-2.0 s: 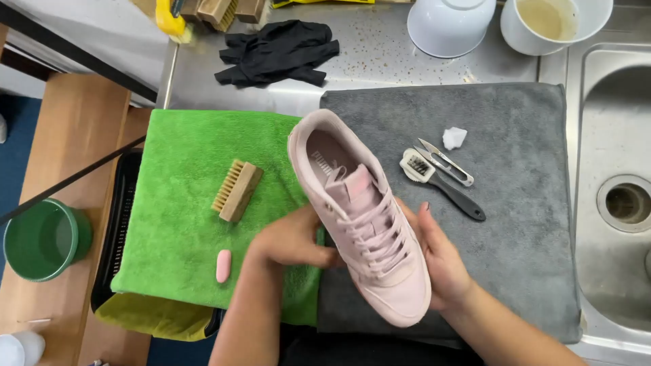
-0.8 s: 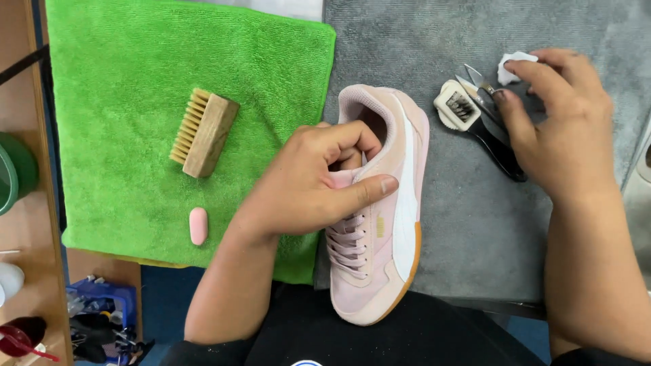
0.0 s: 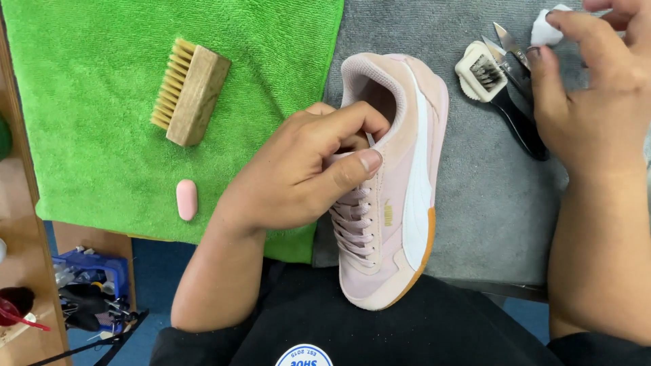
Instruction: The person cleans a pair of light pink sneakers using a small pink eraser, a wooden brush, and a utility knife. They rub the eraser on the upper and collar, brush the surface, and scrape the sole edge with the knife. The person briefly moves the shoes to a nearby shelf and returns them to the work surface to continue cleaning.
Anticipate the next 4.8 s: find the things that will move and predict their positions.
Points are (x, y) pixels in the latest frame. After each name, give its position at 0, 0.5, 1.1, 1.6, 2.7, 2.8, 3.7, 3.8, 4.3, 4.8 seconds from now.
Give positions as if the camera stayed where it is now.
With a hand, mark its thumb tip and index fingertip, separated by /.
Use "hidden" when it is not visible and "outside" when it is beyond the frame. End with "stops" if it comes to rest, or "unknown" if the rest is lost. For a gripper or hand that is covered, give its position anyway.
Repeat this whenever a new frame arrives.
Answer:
light pink sneaker (left foot): (392, 185) (379, 187) (371, 219) (350, 159) (317, 136) (317, 135) (313, 129) stops
white-headed brush with black handle: (500, 99) (500, 99) (499, 88) (501, 89) (460, 225) (364, 288) (497, 173) stops
left hand: (378, 158)/(378, 152) (375, 132)/(371, 140) (366, 149)/(362, 158) (342, 135)/(342, 134) (340, 89)/(316, 95) (341, 90)/(315, 95) (328, 77)/(307, 90) (330, 78)/(309, 91) (333, 76)/(309, 91) (326, 75)/(305, 91)
right hand: (544, 48)/(553, 20) (455, 103)/(489, 59) (476, 95)/(499, 58) (504, 104)/(505, 61) (435, 240)/(453, 208) (362, 301)/(353, 276) (367, 259)/(362, 232) (391, 238)/(391, 198) (386, 244)/(388, 202) (501, 206)/(508, 152)

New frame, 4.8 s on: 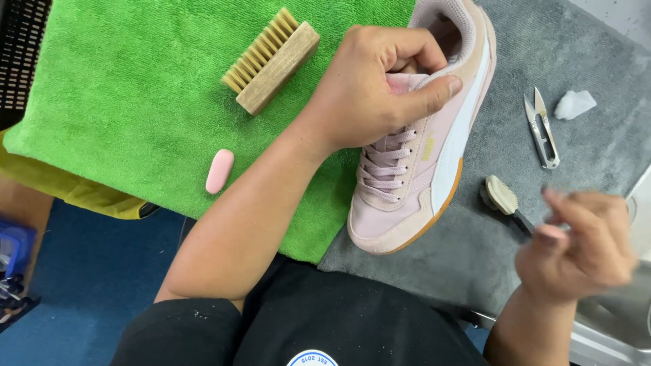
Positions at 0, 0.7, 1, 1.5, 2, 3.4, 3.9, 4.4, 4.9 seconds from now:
light pink sneaker (left foot): (420, 130) (258, 85) (129, 49) (324, 176) (440, 221) (451, 216) (447, 216) stops
small pink eraser: (219, 171) (219, 171) (221, 181) (409, 168) (540, 194) (506, 188) (500, 191) (512, 187) (554, 169)
left hand: (458, 84)/(428, 92) outside outside (355, 33)/(323, 44) (420, 196)/(454, 179) (466, 231)/(465, 211) (464, 233)/(466, 211) (464, 230)/(477, 203) (454, 236)/(471, 187)
right hand: (552, 234)/(548, 192) (353, 247)/(350, 224) (239, 215)/(224, 188) (411, 193)/(412, 160) (537, 226)/(564, 198) (496, 210)/(516, 206) (489, 210)/(507, 201) (501, 203)/(519, 198) (538, 172)/(561, 186)

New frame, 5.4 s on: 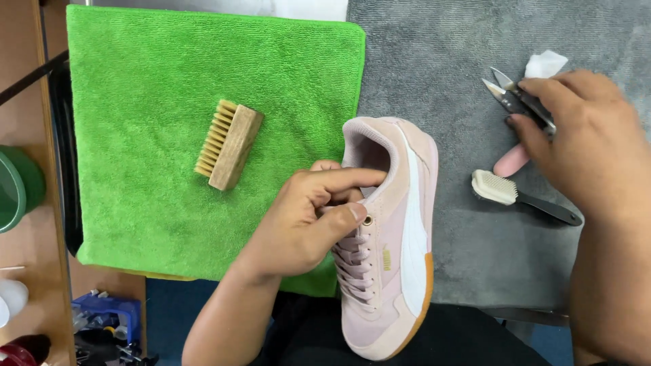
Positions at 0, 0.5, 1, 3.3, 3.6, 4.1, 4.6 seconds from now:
light pink sneaker (left foot): (387, 239) (383, 226) (383, 224) (122, 237) outside outside (129, 306)
wooden bristle brush: (230, 144) (230, 144) (230, 144) (230, 144) (220, 142) (228, 129) (280, 162)
metal thread snips: (521, 102) (534, 129) (455, 202) hidden hidden hidden hidden
left hand: (365, 208)/(386, 181) (362, 217)/(378, 179) (365, 223)/(387, 190) (3, 219)/(3, 192) outside outside (63, 271)/(65, 239)
right hand: (518, 118)/(527, 86) (536, 134)/(521, 115) (457, 218)/(464, 188) (348, 193)/(348, 137) (217, 207)/(216, 132) (232, 181)/(219, 109) (308, 226)/(283, 130)

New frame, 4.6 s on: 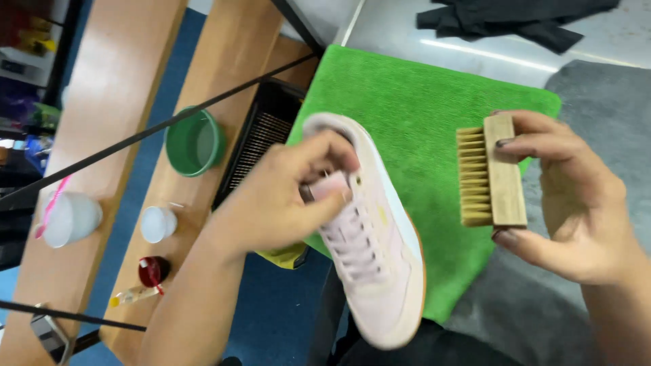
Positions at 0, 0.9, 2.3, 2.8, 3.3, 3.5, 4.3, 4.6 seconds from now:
light pink sneaker (left foot): (366, 232) (433, 283) (418, 274) (283, 175) (346, 168) (379, 160) (374, 159) (372, 158)
wooden bristle brush: (491, 175) outside outside (512, 297) (559, 231) (483, 187) (401, 267) (400, 253)
left hand: (340, 194)/(352, 175) (424, 253)/(430, 236) (409, 249)/(411, 232) (271, 154)/(277, 133) (357, 132)/(328, 119) (408, 137)/(385, 126) (406, 136)/(384, 120) (403, 134)/(382, 118)
right hand: (501, 229)/(511, 151) outside/(448, 355) outside unknown

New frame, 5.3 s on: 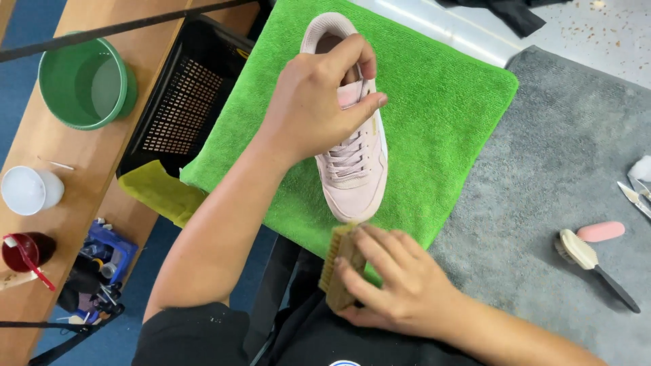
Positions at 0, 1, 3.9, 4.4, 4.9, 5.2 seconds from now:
light pink sneaker (left foot): (347, 124) (406, 199) hidden (350, 186) stops
light pink sneaker (right foot): hidden hidden hidden hidden outside (236, 180)
wooden bristle brush: (342, 266) (563, 183) stops
small pink eraser: (600, 232) (584, 233) hidden (477, 232) stops
left hand: (383, 103)/(363, 82) (434, 130)/(434, 116) unknown
right hand: (345, 278)/(361, 243) (594, 247)/(604, 221) unknown

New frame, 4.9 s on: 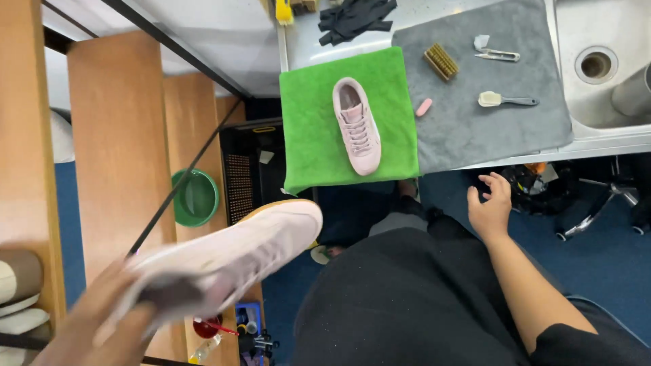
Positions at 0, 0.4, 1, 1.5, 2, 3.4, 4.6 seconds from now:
light pink sneaker (left foot): (357, 126) (357, 126) (357, 126) (357, 126) (357, 126) outside outside
light pink sneaker (right foot): (219, 262) (312, 159) (319, 141) (319, 141) (318, 144) (274, 365) outside
left hand: (142, 311)/(139, 267) (277, 143)/(288, 141) (333, 217)/(349, 213) (392, 272)/(380, 255) (357, 133)/(338, 109) outside outside
right hand: (473, 188)/(479, 178) (523, 237)/(527, 229) (465, 267)/(450, 272) (463, 250)/(449, 241) (430, 202)/(423, 198) (370, 211)/(367, 212) (366, 194)/(362, 196)

